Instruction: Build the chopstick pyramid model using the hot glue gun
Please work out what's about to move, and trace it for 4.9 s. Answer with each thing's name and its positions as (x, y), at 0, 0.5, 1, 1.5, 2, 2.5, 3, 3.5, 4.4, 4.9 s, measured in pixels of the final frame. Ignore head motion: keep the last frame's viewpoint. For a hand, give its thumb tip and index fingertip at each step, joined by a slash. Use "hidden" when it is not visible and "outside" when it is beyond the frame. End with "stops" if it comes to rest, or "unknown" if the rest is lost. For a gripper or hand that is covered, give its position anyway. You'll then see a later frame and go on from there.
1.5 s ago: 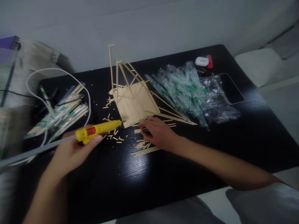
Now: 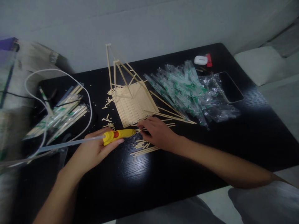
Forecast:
yellow hot glue gun: (116, 135) (118, 135) (120, 136) (104, 131) (119, 123) (119, 116) stops
left hand: (121, 140)/(118, 140) (123, 140)/(119, 141) (125, 142)/(120, 143) (105, 137)/(106, 131) (108, 133)/(114, 120) (131, 133)/(131, 134) stops

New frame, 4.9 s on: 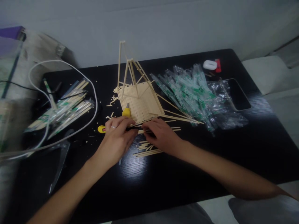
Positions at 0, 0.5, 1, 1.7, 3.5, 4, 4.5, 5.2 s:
left hand: (135, 131)/(137, 133) (137, 139)/(139, 134) (138, 141)/(140, 134) (136, 138)/(138, 132) unknown

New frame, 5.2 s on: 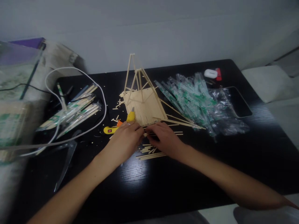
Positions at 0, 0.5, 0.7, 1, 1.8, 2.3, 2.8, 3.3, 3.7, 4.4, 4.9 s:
right hand: (149, 134)/(145, 134) (149, 134)/(145, 133) (149, 134)/(145, 134) (149, 134)/(146, 134) (150, 134)/(146, 134) (150, 136)/(150, 140) (150, 136)/(151, 140) (150, 135)/(151, 139) stops

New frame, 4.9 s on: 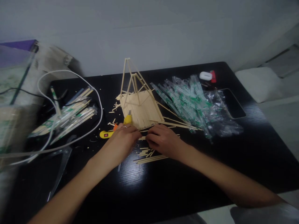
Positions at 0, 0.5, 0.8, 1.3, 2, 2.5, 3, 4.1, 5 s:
pair of wooden chopsticks: (158, 137) (158, 137) (158, 137) (158, 137) (158, 137) (158, 137) (158, 137) (152, 138) (158, 154)
left hand: (138, 136)/(141, 141) (137, 136)/(140, 141) (141, 136)/(139, 142) (142, 136)/(139, 143) (142, 136)/(139, 143) (141, 137)/(139, 143) (141, 136)/(140, 141) (139, 135)/(138, 135) (145, 132)/(144, 140)
right hand: (147, 138)/(148, 141) (147, 138)/(148, 141) (146, 138)/(148, 141) (146, 138)/(148, 141) (146, 138)/(148, 142) (146, 138)/(148, 141) (146, 138)/(148, 141) (149, 139)/(151, 141) (142, 145)/(145, 145)

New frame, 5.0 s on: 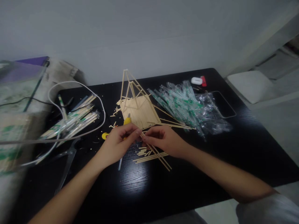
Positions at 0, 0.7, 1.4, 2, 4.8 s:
pair of wooden chopsticks: (154, 149) (155, 154) (153, 147) (150, 143) (159, 145)

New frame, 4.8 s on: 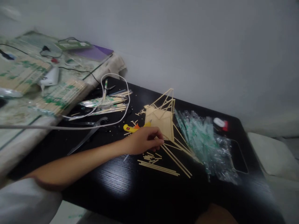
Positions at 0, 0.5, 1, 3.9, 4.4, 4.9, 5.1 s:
pair of wooden chopsticks: (174, 157) (174, 154) (174, 144) (170, 136) (171, 136) (172, 127) (173, 125)
left hand: (166, 142)/(161, 142) (165, 141)/(161, 140) (161, 130)/(159, 130) (162, 139)/(162, 136) (162, 139)/(161, 135) (160, 127)/(155, 126) (158, 126)/(153, 126)

